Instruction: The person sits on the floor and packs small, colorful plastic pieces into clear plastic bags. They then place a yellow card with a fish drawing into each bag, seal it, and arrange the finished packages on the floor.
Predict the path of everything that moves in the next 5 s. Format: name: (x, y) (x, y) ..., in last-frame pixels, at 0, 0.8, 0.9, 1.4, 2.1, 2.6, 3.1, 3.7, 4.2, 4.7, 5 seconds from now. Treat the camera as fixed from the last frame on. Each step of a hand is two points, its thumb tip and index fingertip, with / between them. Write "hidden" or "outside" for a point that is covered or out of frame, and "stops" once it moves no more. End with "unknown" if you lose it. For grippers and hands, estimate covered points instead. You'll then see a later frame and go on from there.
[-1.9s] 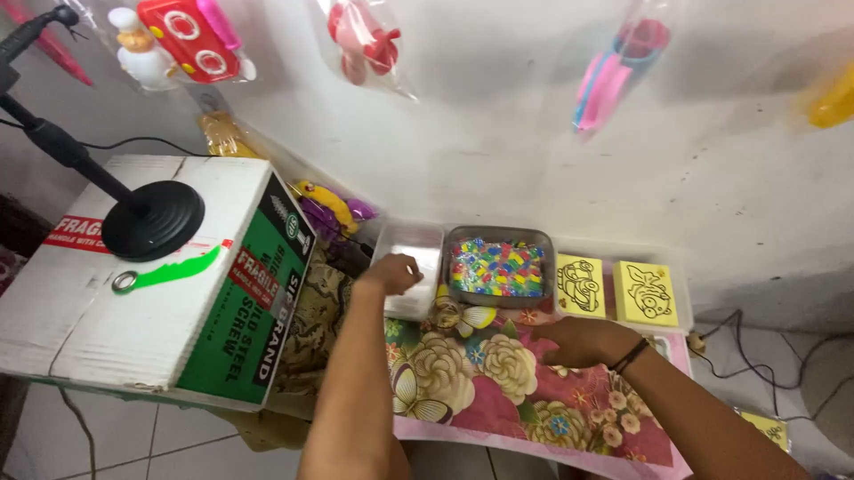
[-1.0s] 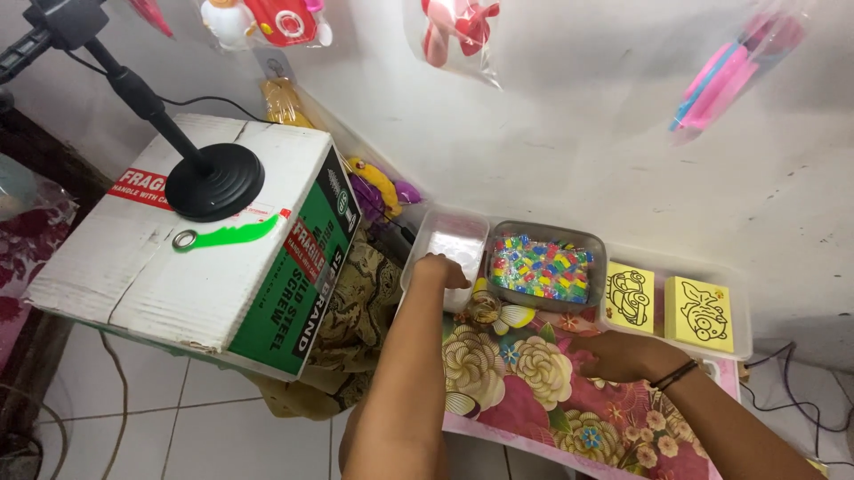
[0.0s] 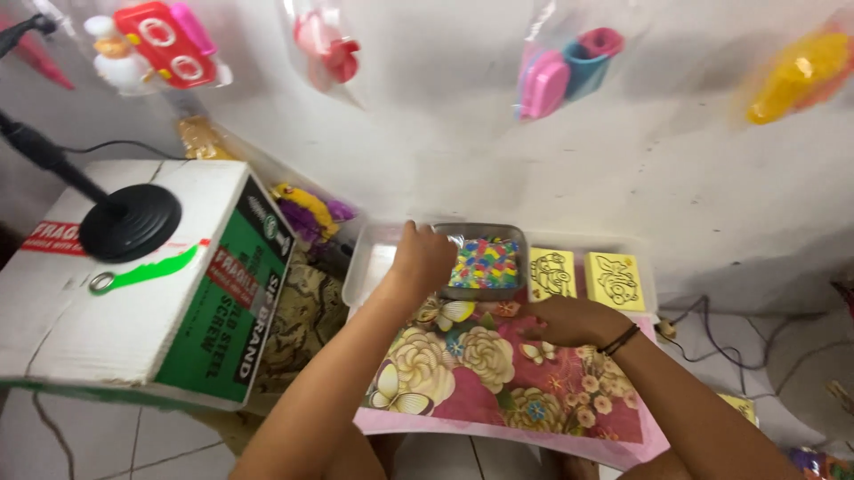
clear plastic bag: (451, 248) (545, 296) (541, 287) (522, 275) (523, 263) (510, 273) (509, 269) (505, 264) stops
left hand: (439, 257)/(437, 259) (500, 324)/(517, 307) (502, 303)/(516, 290) (493, 285)/(498, 273) (487, 275)/(483, 271) (481, 277)/(480, 274) (476, 280)/(474, 274) (467, 271)/(466, 270) (466, 269)/(465, 267) stops
right hand: (522, 336)/(520, 321) (549, 283)/(545, 286) (554, 276)/(545, 280) (546, 259)/(539, 259) (566, 250)/(561, 251) (558, 263)/(539, 262) (562, 252)/(548, 259) (564, 256)/(553, 244) (571, 249)/(551, 257) (562, 264)/(545, 269) (556, 266)/(538, 265)

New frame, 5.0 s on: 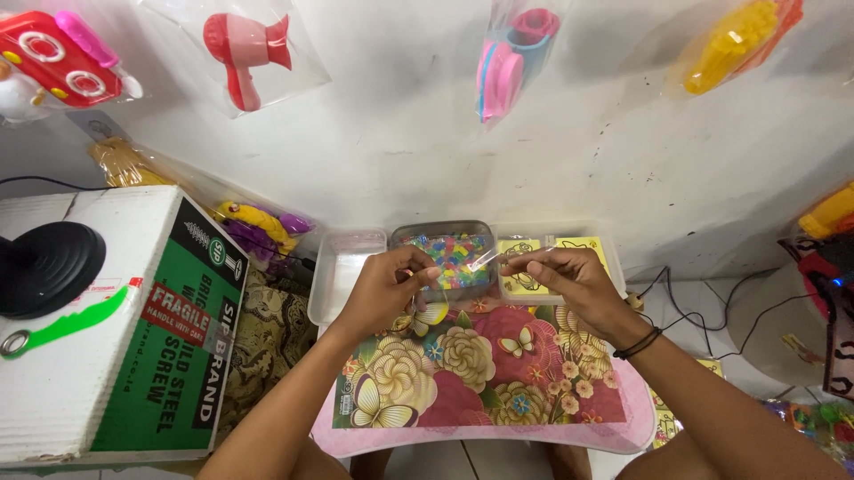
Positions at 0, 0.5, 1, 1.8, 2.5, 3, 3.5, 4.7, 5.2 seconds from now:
yellow fish card: (582, 249) (582, 249) (582, 249) (582, 249) (582, 249) (582, 249) (585, 261) (600, 238) (577, 242)
left hand: (433, 273)/(435, 275) (431, 268)/(432, 270) (439, 277)/(441, 278) (428, 260)/(430, 261) (445, 289)/(445, 283) (434, 270)/(432, 278) (436, 281)/(436, 282) (420, 279)/(422, 282) (417, 278)/(418, 282)
right hand: (528, 265)/(509, 265) (536, 256)/(516, 258) (525, 278)/(503, 263) (536, 262)/(502, 272) (538, 258)/(503, 271) (578, 226)/(545, 235) (565, 285)/(576, 258) (577, 246)/(558, 249) (563, 257)/(559, 221)

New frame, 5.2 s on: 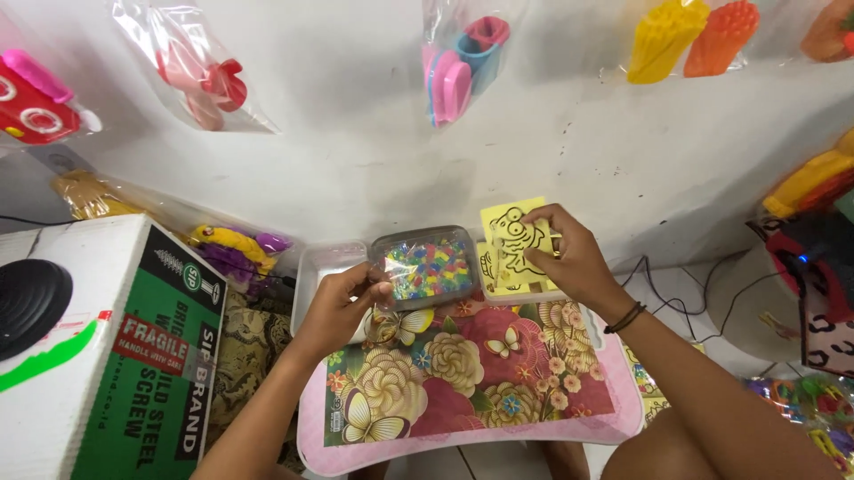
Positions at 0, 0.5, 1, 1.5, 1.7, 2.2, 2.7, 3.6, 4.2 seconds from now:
clear plastic bag: (438, 261) (433, 259) (434, 261) (444, 270) (450, 274) (468, 284) (472, 290) (489, 291) (482, 286)
yellow fish card: (518, 240) (516, 245) (510, 268) (500, 278) (492, 282) (482, 288) (477, 292) (456, 296) (439, 295)
left hand: (390, 286)/(392, 290) (383, 279)/(387, 285) (384, 280)/(387, 287) (394, 285)/(396, 291) (401, 290)/(402, 294) (414, 300)/(420, 300) (419, 307)/(426, 305) (431, 314)/(429, 311) (423, 311)/(425, 308)
right hand: (532, 253)/(525, 219) (536, 246)/(540, 210) (530, 263)/(522, 227) (522, 275)/(510, 242) (515, 277)/(504, 237) (505, 282)/(504, 270) (496, 287)/(505, 274) (488, 283)/(491, 280) (495, 287)/(503, 285)

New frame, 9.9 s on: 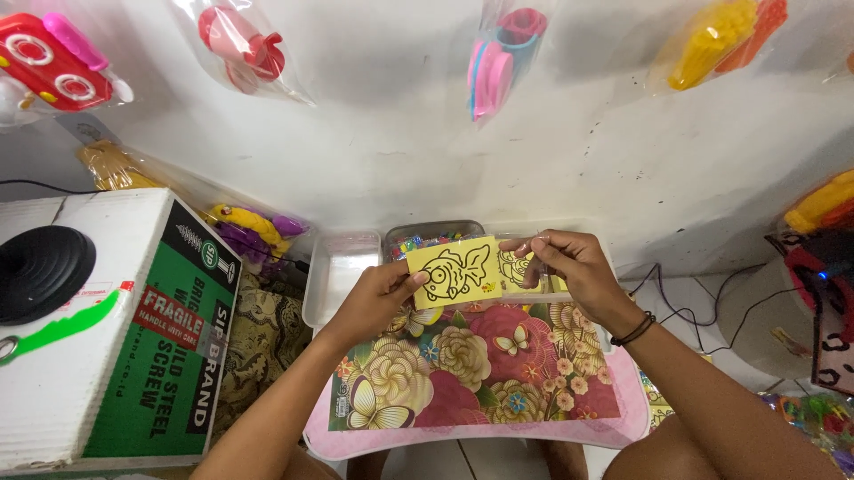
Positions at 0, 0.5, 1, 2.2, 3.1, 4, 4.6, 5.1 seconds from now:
clear plastic bag: (479, 269) (479, 270) (476, 268) (475, 269) (454, 251) (362, 210) (359, 212) (378, 220)
yellow fish card: (454, 272) (453, 273) (450, 272) (451, 272) (429, 256) (344, 224) (338, 226) (356, 231)
left hand: (414, 278)/(426, 271) (415, 280)/(426, 275) (415, 276)/(427, 274) (413, 280)/(425, 282) (399, 262)/(403, 262) (311, 239)/(328, 245) (300, 240)/(321, 242) (320, 244)/(336, 242)
right hand: (536, 237)/(519, 253) (535, 240)/(517, 258) (537, 238)/(508, 231) (528, 245)/(505, 241) (534, 235)/(508, 215) (454, 264)/(442, 258) (435, 255)/(437, 252) (454, 225)/(448, 204)

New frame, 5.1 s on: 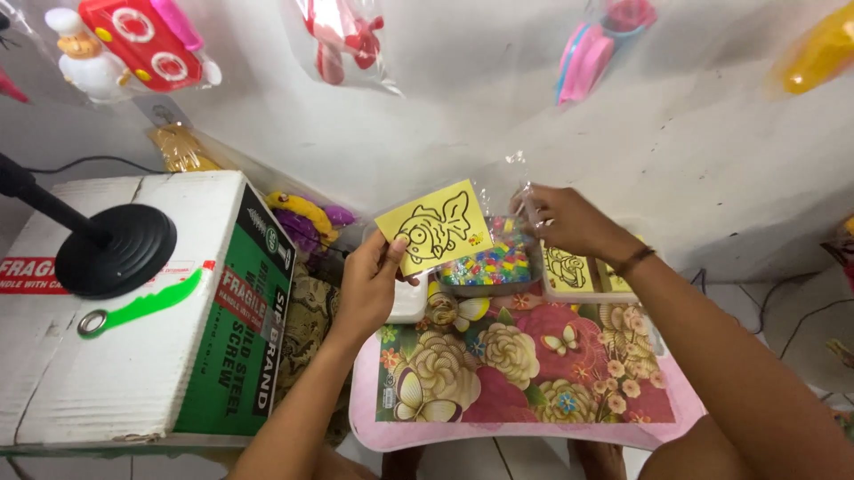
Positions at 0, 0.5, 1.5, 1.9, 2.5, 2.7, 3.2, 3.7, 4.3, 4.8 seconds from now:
clear plastic bag: (456, 219) (491, 228) (531, 257) (545, 262) (566, 293) (561, 291) (562, 296) (558, 296) (561, 301) (549, 291)
yellow fish card: (434, 228) (464, 234) (507, 260) (523, 265) (542, 293) (536, 292) (537, 299) (534, 298) (536, 303) (526, 295)
strip of colorful plastic pieces: (534, 216) (563, 213) (571, 253) (546, 251) (540, 274) (534, 273) (521, 280) (518, 277) (520, 282) (510, 272)
left hand: (399, 239)/(411, 238) (432, 243)/(442, 245) (469, 261)/(477, 265) (486, 265)/(497, 263) (511, 291)/(513, 293) (499, 285)/(500, 290) (504, 297)/(500, 306) (502, 292)/(497, 304) (505, 298)/(502, 305) (500, 289)/(497, 291)
right hand: (523, 228)/(516, 206) (584, 219)/(569, 192) (594, 255)/(585, 215) (568, 253)/(577, 222) (560, 275)/(571, 280) (559, 281)/(551, 274) (551, 284)/(549, 278) (562, 269)/(557, 273) (551, 274)/(546, 279) (562, 265)/(559, 271)

